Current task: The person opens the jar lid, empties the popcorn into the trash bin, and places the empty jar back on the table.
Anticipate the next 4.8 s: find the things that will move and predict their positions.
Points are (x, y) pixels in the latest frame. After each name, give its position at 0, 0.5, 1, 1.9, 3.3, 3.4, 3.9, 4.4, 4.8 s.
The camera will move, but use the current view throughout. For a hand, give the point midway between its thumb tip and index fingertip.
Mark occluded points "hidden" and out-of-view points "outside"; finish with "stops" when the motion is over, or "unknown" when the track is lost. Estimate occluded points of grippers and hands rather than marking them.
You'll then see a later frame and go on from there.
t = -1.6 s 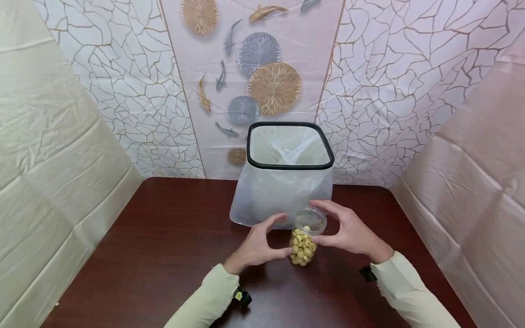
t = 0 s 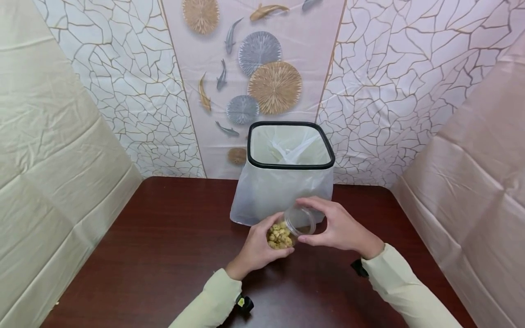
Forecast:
clear plastic jar: (286, 232) (263, 228) (247, 225) (243, 226) (246, 237) (247, 235) (245, 235) (248, 236) (252, 237)
clear round jar lid: (300, 220) (282, 220) (272, 220) (270, 223) (269, 235) (269, 231) (270, 230) (273, 231) (273, 233)
yellow popcorn: (281, 237) (258, 231) (244, 228) (241, 230) (246, 241) (245, 238) (245, 239) (248, 239) (251, 240)
left hand: (295, 230) (274, 225) (258, 221) (254, 223) (259, 238) (258, 236) (257, 235) (261, 236) (262, 237)
right hand: (302, 220) (291, 216) (279, 216) (271, 221) (270, 233) (269, 230) (271, 228) (273, 233) (272, 237)

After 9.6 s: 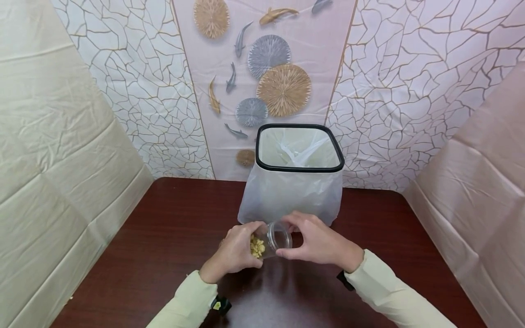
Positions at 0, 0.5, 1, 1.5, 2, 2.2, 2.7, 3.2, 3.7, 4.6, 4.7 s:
clear plastic jar: (259, 243) (259, 244) (259, 244) (260, 244) (260, 243) (259, 243) (259, 244) (255, 240) (238, 233) (196, 240) (195, 240)
clear round jar lid: (281, 237) (280, 238) (280, 237) (281, 237) (280, 237) (280, 237) (280, 238) (278, 234) (305, 232) (330, 272) (331, 273)
yellow popcorn: (258, 247) (257, 247) (256, 247) (257, 246) (257, 247) (258, 246) (257, 247) (254, 243) (235, 237) (192, 244) (192, 245)
left hand: (271, 246) (270, 246) (270, 246) (271, 245) (271, 245) (270, 245) (271, 246) (267, 242) (248, 232) (205, 238) (205, 239)
right hand: (282, 237) (283, 231) (281, 235) (284, 230) (283, 236) (284, 235) (288, 240) (284, 233) (308, 230) (333, 271) (333, 272)

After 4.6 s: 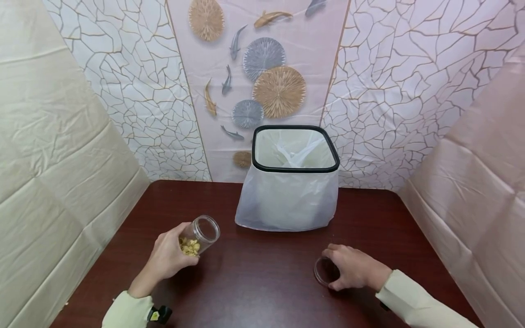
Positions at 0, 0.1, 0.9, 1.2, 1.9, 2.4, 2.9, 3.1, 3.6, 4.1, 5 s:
clear plastic jar: (193, 241) (192, 242) (183, 191) (194, 165) (222, 136) (233, 130) (243, 124) (246, 123) (246, 123) (244, 134) (213, 203)
yellow popcorn: (189, 246) (189, 246) (180, 197) (192, 169) (210, 137) (241, 136) (269, 147) (269, 151) hidden hidden hidden
left hand: (203, 240) (202, 241) (192, 194) (207, 167) (240, 139) (248, 125) (261, 121) (267, 121) (267, 121) (254, 138) (227, 195)
right hand: (330, 270) (330, 271) (345, 172) (335, 152) (324, 155) (325, 156) unknown

